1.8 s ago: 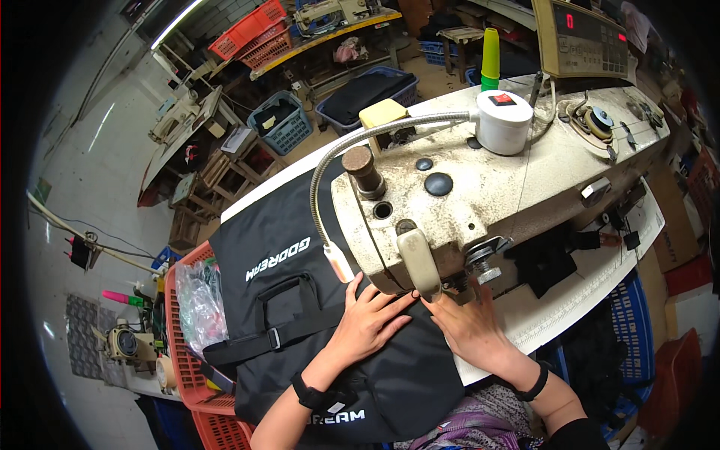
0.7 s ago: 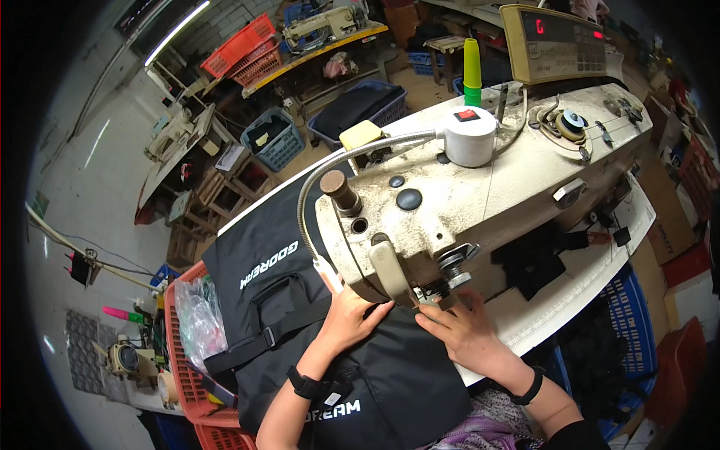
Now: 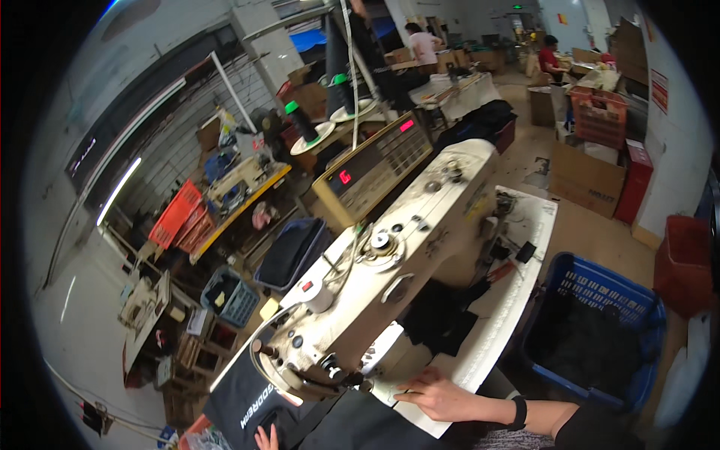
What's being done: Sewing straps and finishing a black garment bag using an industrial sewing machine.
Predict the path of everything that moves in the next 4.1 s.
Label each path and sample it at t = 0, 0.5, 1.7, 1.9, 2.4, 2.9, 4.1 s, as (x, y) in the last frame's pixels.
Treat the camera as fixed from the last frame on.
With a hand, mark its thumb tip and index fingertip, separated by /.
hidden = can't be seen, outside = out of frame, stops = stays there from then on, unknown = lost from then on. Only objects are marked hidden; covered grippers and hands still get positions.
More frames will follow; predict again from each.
black GODREAM garment bag: (298, 425) (311, 400) (293, 413) (286, 428) (288, 439) (252, 408) hidden
left hand: outside/(273, 428) outside outside/(220, 444) (224, 445)/(207, 432) outside (246, 446)/(237, 425) outside
right hand: (419, 403)/(399, 398) outside/(386, 445) outside outside (401, 418)/(387, 407) (405, 420)/(394, 414) (405, 411)/(397, 409)

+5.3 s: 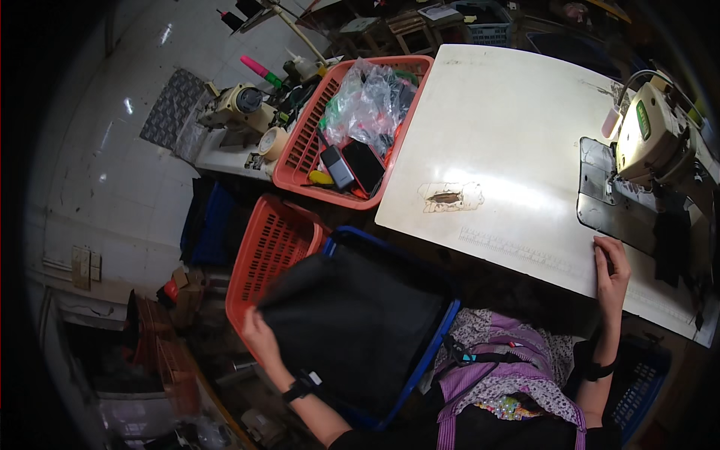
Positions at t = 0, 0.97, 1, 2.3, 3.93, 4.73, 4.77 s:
black GODREAM garment bag: (349, 328) (501, 185) (502, 185) (495, 156) (539, 200) (568, 182) (574, 183)
left hand: (256, 313)/(255, 306) (477, 276)/(484, 235) (476, 269)/(483, 223) (564, 212)/(579, 179) (544, 234)/(553, 220) (559, 248)/(571, 232) (566, 258)/(579, 240)
right hand: (600, 251)/(597, 241) (585, 261)/(590, 247) (581, 262)/(587, 247) (532, 279)/(537, 256) (596, 370)/(597, 371) (626, 386)/(628, 381) (627, 385)/(629, 379)

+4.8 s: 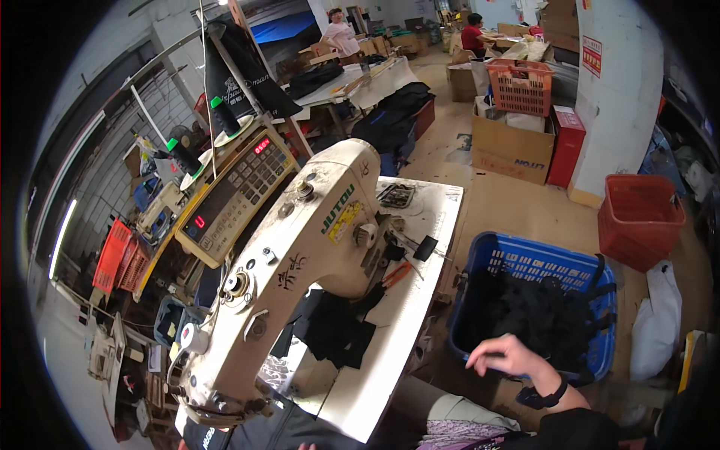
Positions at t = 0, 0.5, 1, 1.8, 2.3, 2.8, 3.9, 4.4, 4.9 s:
black GODREAM garment bag: (276, 431) outside stops
black webbing strap with buckle: hidden (455, 428) (392, 432) outside outside outside hidden hidden hidden
small black fabric patch: hidden hidden hidden hidden hidden hidden (340, 348) (345, 348) (314, 440)
left hand: outside/(316, 445) outside outside outside outside outside (316, 438)/(309, 433) (308, 440)/(300, 436) (321, 442)/(308, 435)
right hand: (481, 363)/(474, 362) (507, 356)/(486, 367) (432, 345)/(428, 337) (419, 448)/(414, 439) (451, 385)/(450, 373) (343, 440)/(333, 433) (345, 348)/(345, 344) (355, 352)/(349, 348) (321, 439)/(320, 432)

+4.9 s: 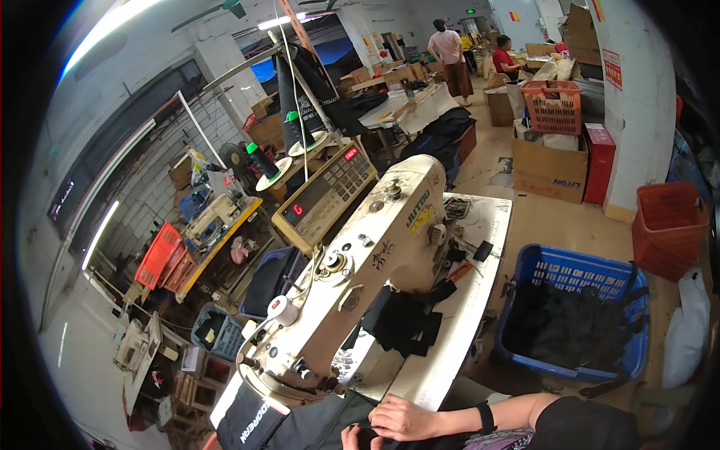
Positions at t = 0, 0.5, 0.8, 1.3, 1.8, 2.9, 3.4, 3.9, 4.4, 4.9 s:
small black fabric patch: (369, 430) hidden hidden hidden hidden hidden (373, 423) (379, 416) stops
right hand: (375, 429)/(376, 422) (388, 383)/(391, 374) (371, 425)/(361, 413) (366, 415)/(364, 411) (369, 426)/(367, 422) (370, 424)/(365, 418) (380, 423)/(377, 417) (385, 415)/(384, 409) (383, 414)/(381, 410) (386, 417)/(387, 414)

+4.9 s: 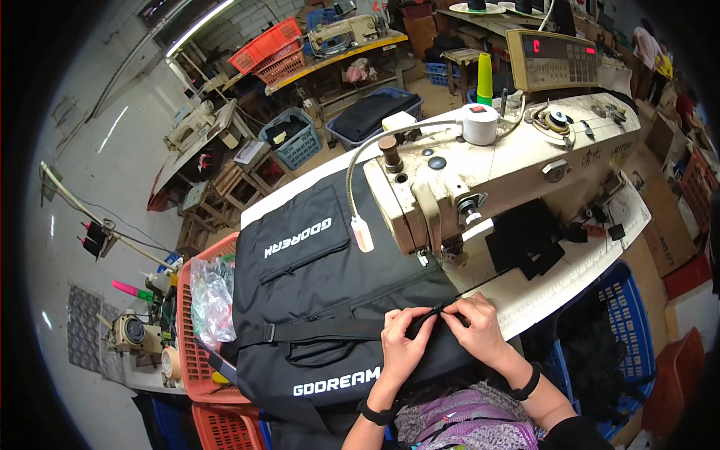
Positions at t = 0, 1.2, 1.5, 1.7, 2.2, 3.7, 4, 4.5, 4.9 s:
black GODREAM garment bag: (328, 301) (328, 301) (328, 301) (328, 301) (328, 301) (339, 309) stops
black webbing strap with buckle: (324, 330) (322, 331) (320, 331) (321, 332) (322, 336) (309, 334) stops
small black fabric patch: (436, 309) (438, 310) (434, 311) (435, 307) (435, 314) (412, 299) (416, 298) (414, 296) (419, 293)
left hand: (432, 321)/(427, 311) (426, 318)/(422, 311) (428, 321)/(421, 312) (423, 327)/(416, 313) (430, 329)/(423, 314) (415, 302)/(406, 295) (417, 298)/(409, 294) stops
right hand: (446, 315)/(451, 313) (453, 316)/(454, 308) (447, 320)/(446, 311) (447, 318)/(451, 310) (445, 321)/(448, 315) (438, 346)/(432, 328) (437, 348)/(432, 331) (437, 348)/(432, 332) (450, 323)/(436, 301)

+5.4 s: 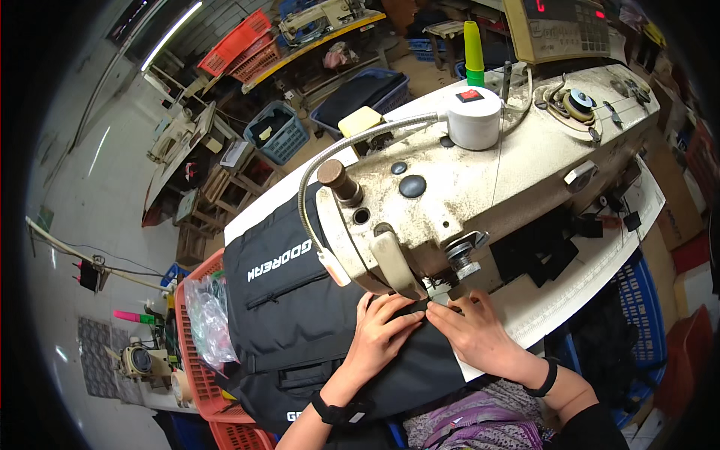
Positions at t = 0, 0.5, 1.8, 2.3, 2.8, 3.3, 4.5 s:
black GODREAM garment bag: (326, 326) (323, 317) (324, 315) (334, 313) (353, 346) (332, 325) hidden
black webbing strap with buckle: (304, 353) (300, 344) (299, 341) (279, 349) (336, 329) hidden (347, 356)
left hand: (414, 327)/(419, 314) (413, 314)/(416, 302) (393, 283)/(390, 271) (371, 321)/(350, 262) (358, 388)/(354, 333) (291, 313)/(257, 296) (303, 345)/(291, 321)
right hand: (453, 333)/(433, 315) (452, 321)/(430, 295) (453, 316)/(428, 304) (453, 333)/(443, 311) (442, 310)/(435, 282) (425, 372)/(412, 349) unknown

